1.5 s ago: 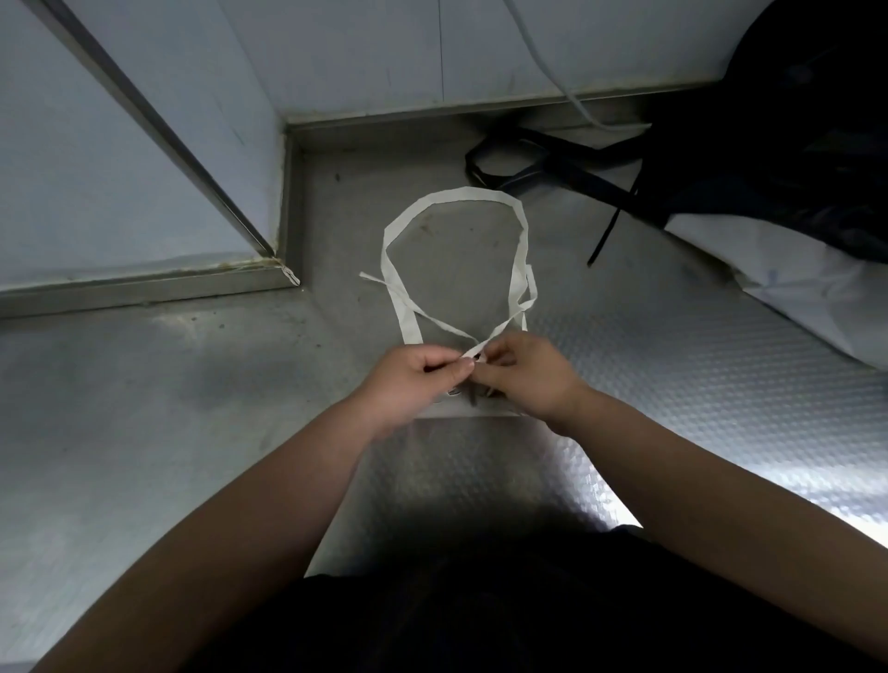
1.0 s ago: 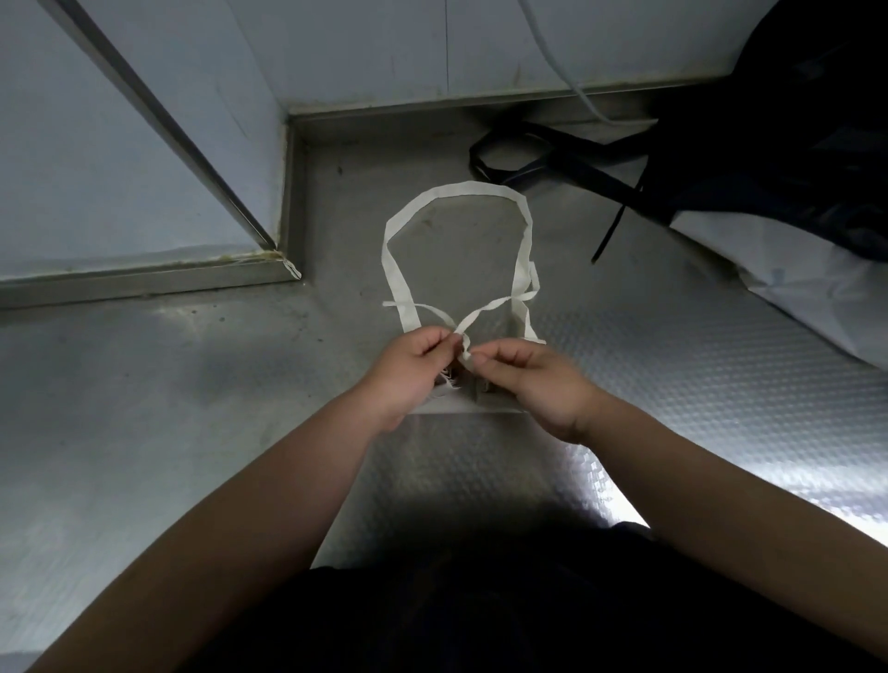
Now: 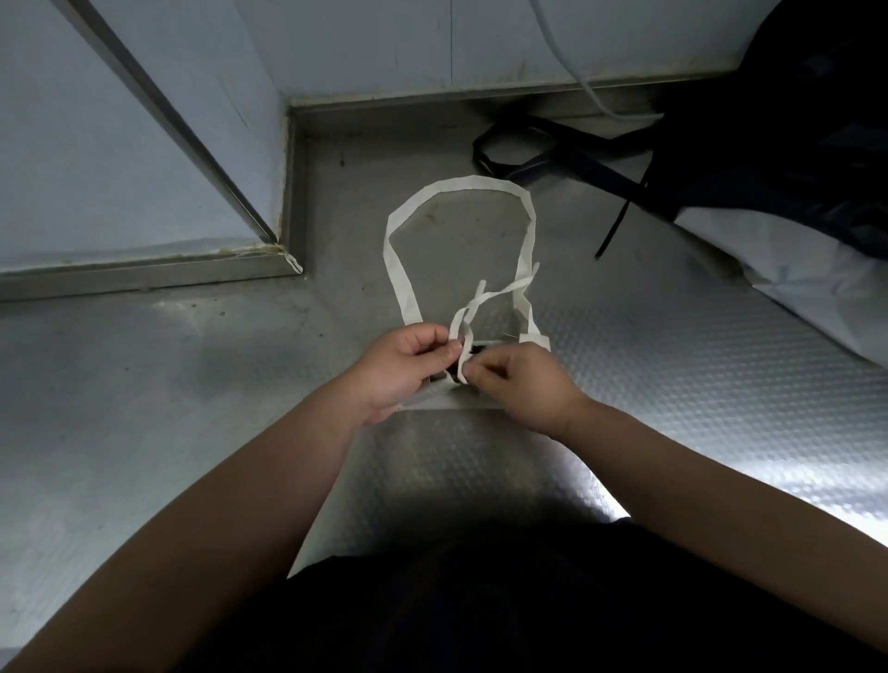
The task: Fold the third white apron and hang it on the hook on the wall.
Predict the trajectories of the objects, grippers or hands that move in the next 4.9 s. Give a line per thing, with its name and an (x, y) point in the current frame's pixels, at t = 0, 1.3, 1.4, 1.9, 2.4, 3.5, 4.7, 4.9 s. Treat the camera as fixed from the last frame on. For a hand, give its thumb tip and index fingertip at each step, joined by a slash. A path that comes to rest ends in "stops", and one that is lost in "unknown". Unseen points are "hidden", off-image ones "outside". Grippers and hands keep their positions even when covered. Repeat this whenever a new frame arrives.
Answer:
white apron: (465, 386) (487, 375) (487, 376) (472, 376) (473, 380) (474, 385) (481, 354) (477, 361)
left hand: (458, 348)/(468, 353) (462, 345)/(475, 354) (463, 344)/(476, 354) (428, 332)/(438, 340) (400, 355)/(409, 366) (401, 431)/(403, 390) (473, 356)/(443, 337) (463, 351)/(464, 343)
right hand: (462, 368)/(473, 393) (566, 331)/(607, 313) (560, 321)/(607, 292) (490, 365)/(493, 374) (529, 357)/(537, 374) (549, 430)/(545, 393) (486, 340)/(514, 360) (481, 348)/(512, 377)

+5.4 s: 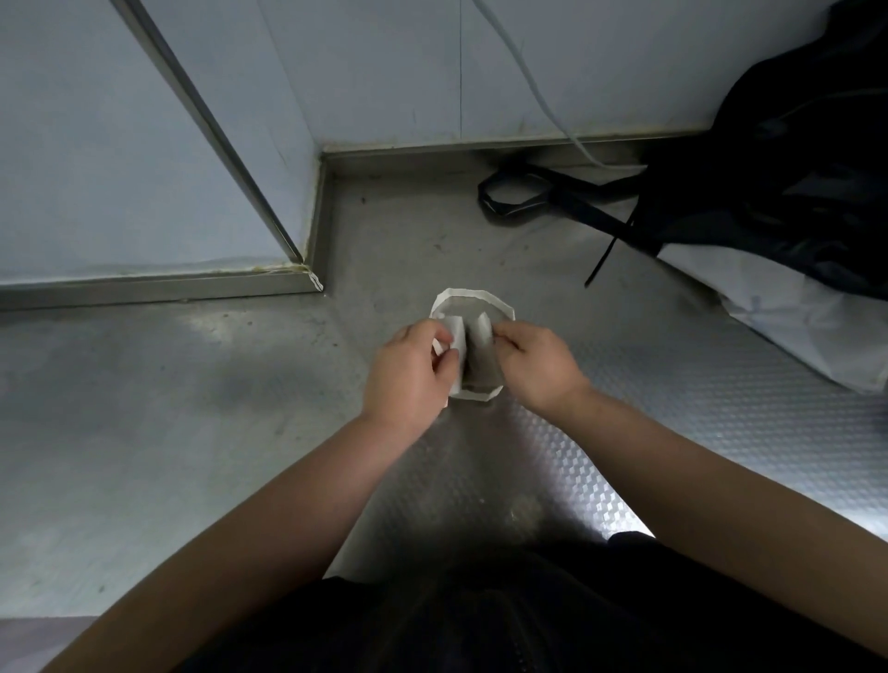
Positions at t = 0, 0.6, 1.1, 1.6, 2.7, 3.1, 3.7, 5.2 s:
white apron: (472, 357) (452, 381) (456, 376) (451, 370) (431, 368) (430, 369) (413, 358) (398, 375)
left hand: (450, 346)/(443, 334) (431, 341)/(435, 333) (438, 354)/(434, 334) (439, 345)/(433, 313) (423, 345)/(433, 335) (421, 340)/(426, 335) (396, 332)/(395, 332) (396, 316)/(397, 336)
right hand: (497, 335)/(488, 347) (449, 360)/(435, 365) (452, 356)/(446, 368) (439, 338)/(443, 361) (429, 362)/(446, 368) (424, 338)/(462, 362) (436, 307)/(431, 319) (403, 339)/(409, 356)

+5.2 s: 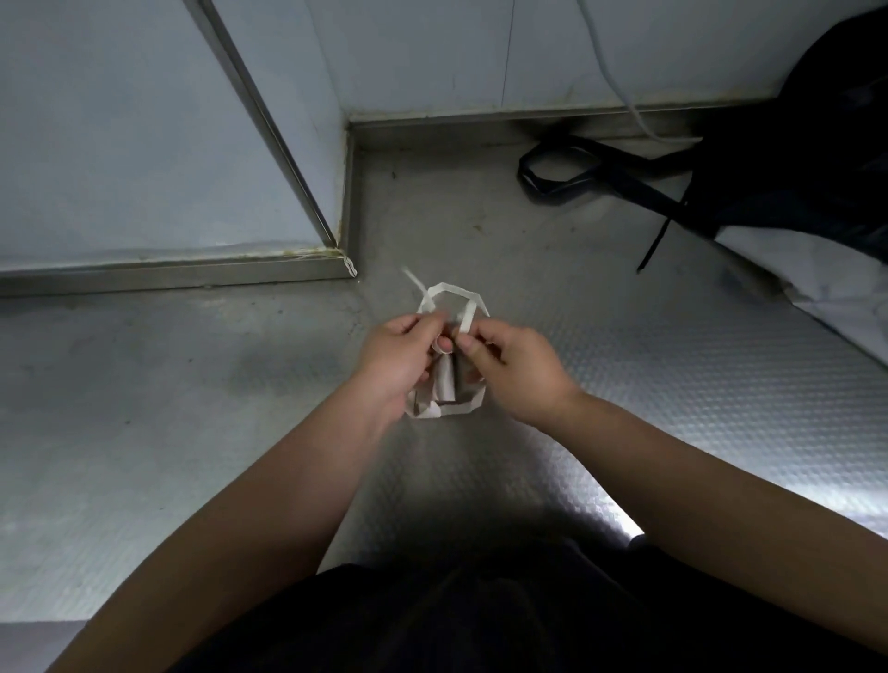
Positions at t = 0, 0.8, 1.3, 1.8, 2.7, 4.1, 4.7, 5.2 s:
white apron: (451, 372) (460, 378) (459, 374) (450, 363) (396, 210) hidden hidden hidden
left hand: (447, 308)/(451, 331) (456, 355)/(455, 347) (448, 352)/(445, 353) (421, 355)/(418, 364) (387, 183)/(409, 194) unknown
right hand: (456, 334)/(461, 351) (457, 333)/(464, 350) (454, 354)/(463, 362) (493, 336)/(486, 342) (422, 271)/(414, 183) unknown

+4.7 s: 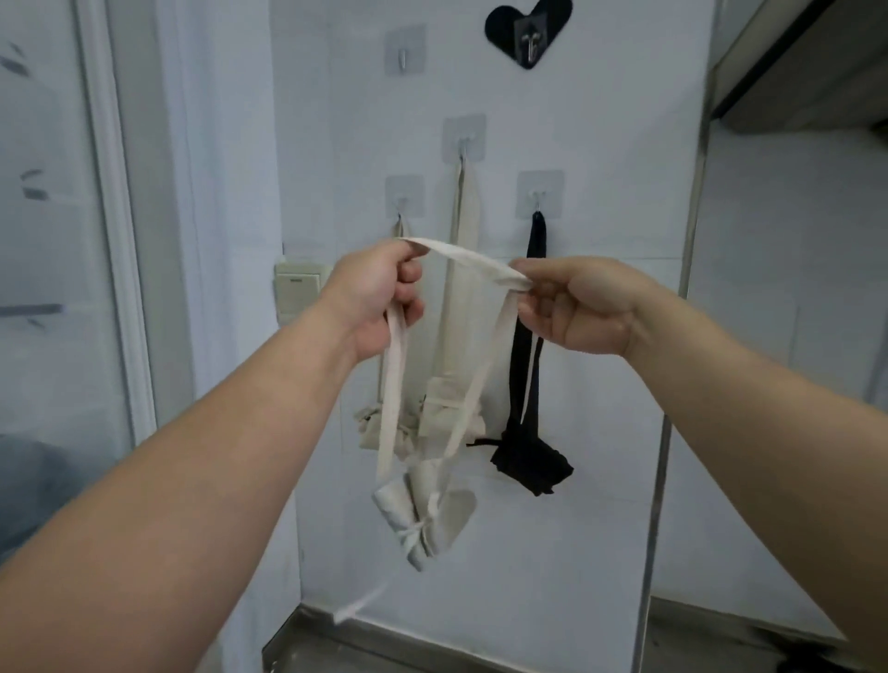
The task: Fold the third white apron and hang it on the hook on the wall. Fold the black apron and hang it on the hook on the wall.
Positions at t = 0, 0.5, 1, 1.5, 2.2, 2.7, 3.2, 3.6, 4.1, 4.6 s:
white apron: (423, 511) (443, 472) (566, 285) (505, 349) stops
black apron: (805, 655) (805, 655) (805, 655) (805, 655) (805, 655) (805, 655) (805, 655) (805, 655) outside outside
left hand: (421, 246)/(424, 242) (476, 152)/(474, 148) (498, 43)/(515, 23) (507, 117)/(513, 95) (675, 321)/(690, 311) outside outside outside outside outside
right hand: (507, 267)/(501, 269) (505, 189)/(510, 193) (567, 11)/(561, 11) (542, 98)/(540, 97) (706, 333)/(704, 353) outside outside outside outside outside

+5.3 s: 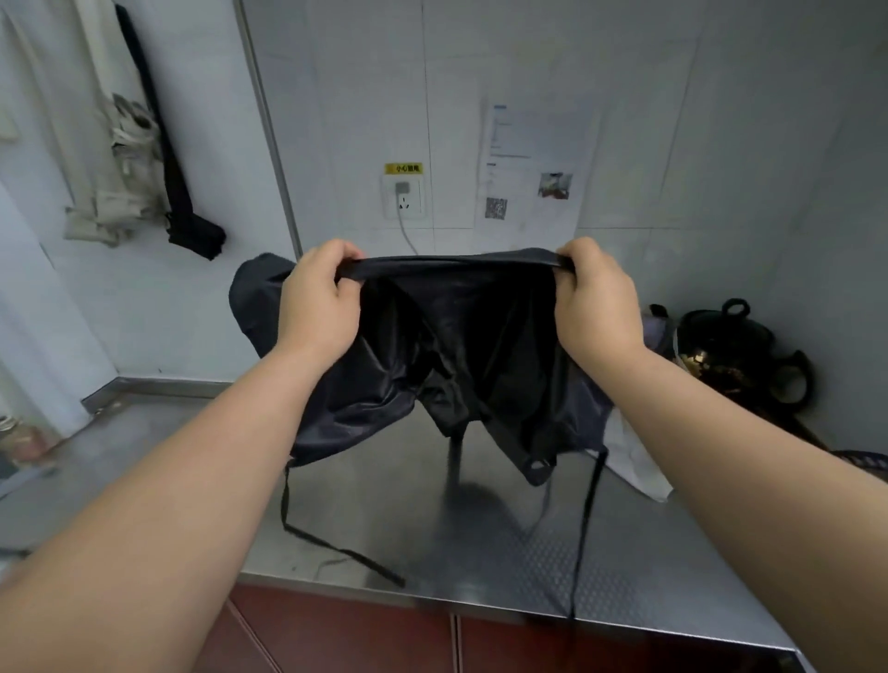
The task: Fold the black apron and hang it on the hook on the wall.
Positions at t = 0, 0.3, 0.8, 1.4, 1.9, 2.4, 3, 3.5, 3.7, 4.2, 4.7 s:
black apron: (451, 354) (458, 363) (467, 415) (487, 474) (486, 493) (430, 489) (369, 637) (345, 648) (307, 630) (257, 607) (299, 550)
left hand: (348, 274)/(364, 261) (351, 281)/(358, 280) (401, 372)/(380, 320) (525, 571)/(535, 517) (532, 452)/(536, 464) (365, 386)/(378, 396) (278, 483)/(329, 550) (243, 421)/(242, 417) (208, 397)/(219, 405) (165, 384)/(169, 382) (181, 363)/(201, 367)
right hand: (570, 263)/(559, 257) (564, 282)/(547, 265) (539, 376)/(538, 299) (572, 548)/(587, 542) (588, 508)/(607, 494) (494, 438)/(488, 433) (391, 500)/(367, 503) (453, 445)/(461, 428) (422, 412)/(427, 418) (431, 438)/(428, 429) (427, 393)/(406, 358)

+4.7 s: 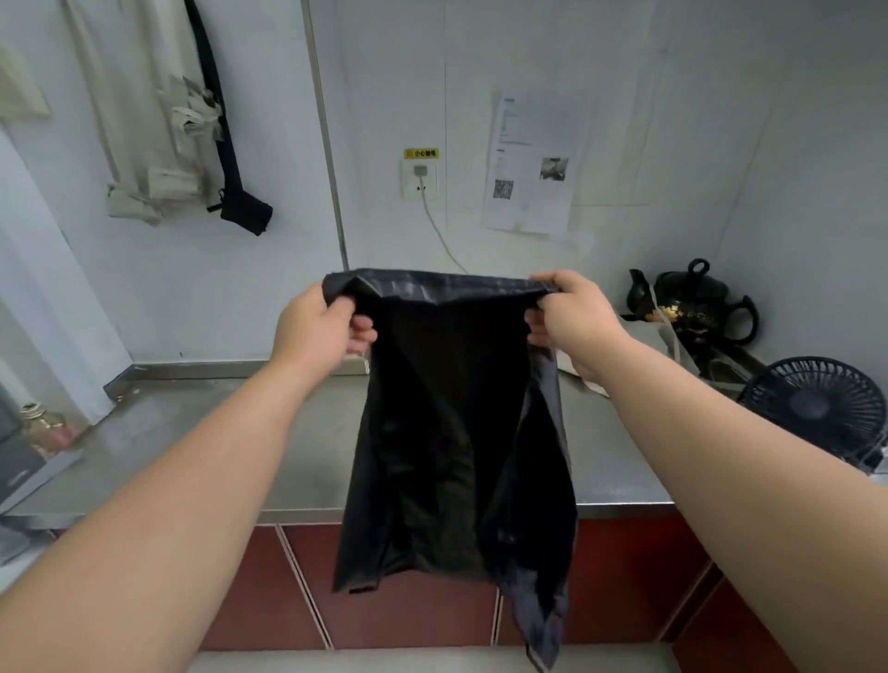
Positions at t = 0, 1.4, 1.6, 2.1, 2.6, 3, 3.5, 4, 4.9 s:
black apron: (458, 430) (463, 412) (461, 408) (467, 416) (481, 413) (483, 419) (486, 435) (489, 422) (480, 415)
left hand: (348, 293)/(367, 296) (406, 401)/(391, 396) (405, 417)/(405, 420) (419, 436)/(419, 425) (430, 456)/(418, 455) (435, 491)/(439, 479) (427, 493)/(435, 474) (425, 493)/(426, 484) (452, 417)/(455, 404)
right hand: (547, 304)/(524, 282) (463, 397)/(468, 396) (444, 406)/(452, 417) (461, 405)/(459, 404) (447, 468)/(454, 471) (451, 465)/(467, 485) (501, 490)/(507, 514) (509, 482)/(509, 483) (475, 415)/(477, 406)

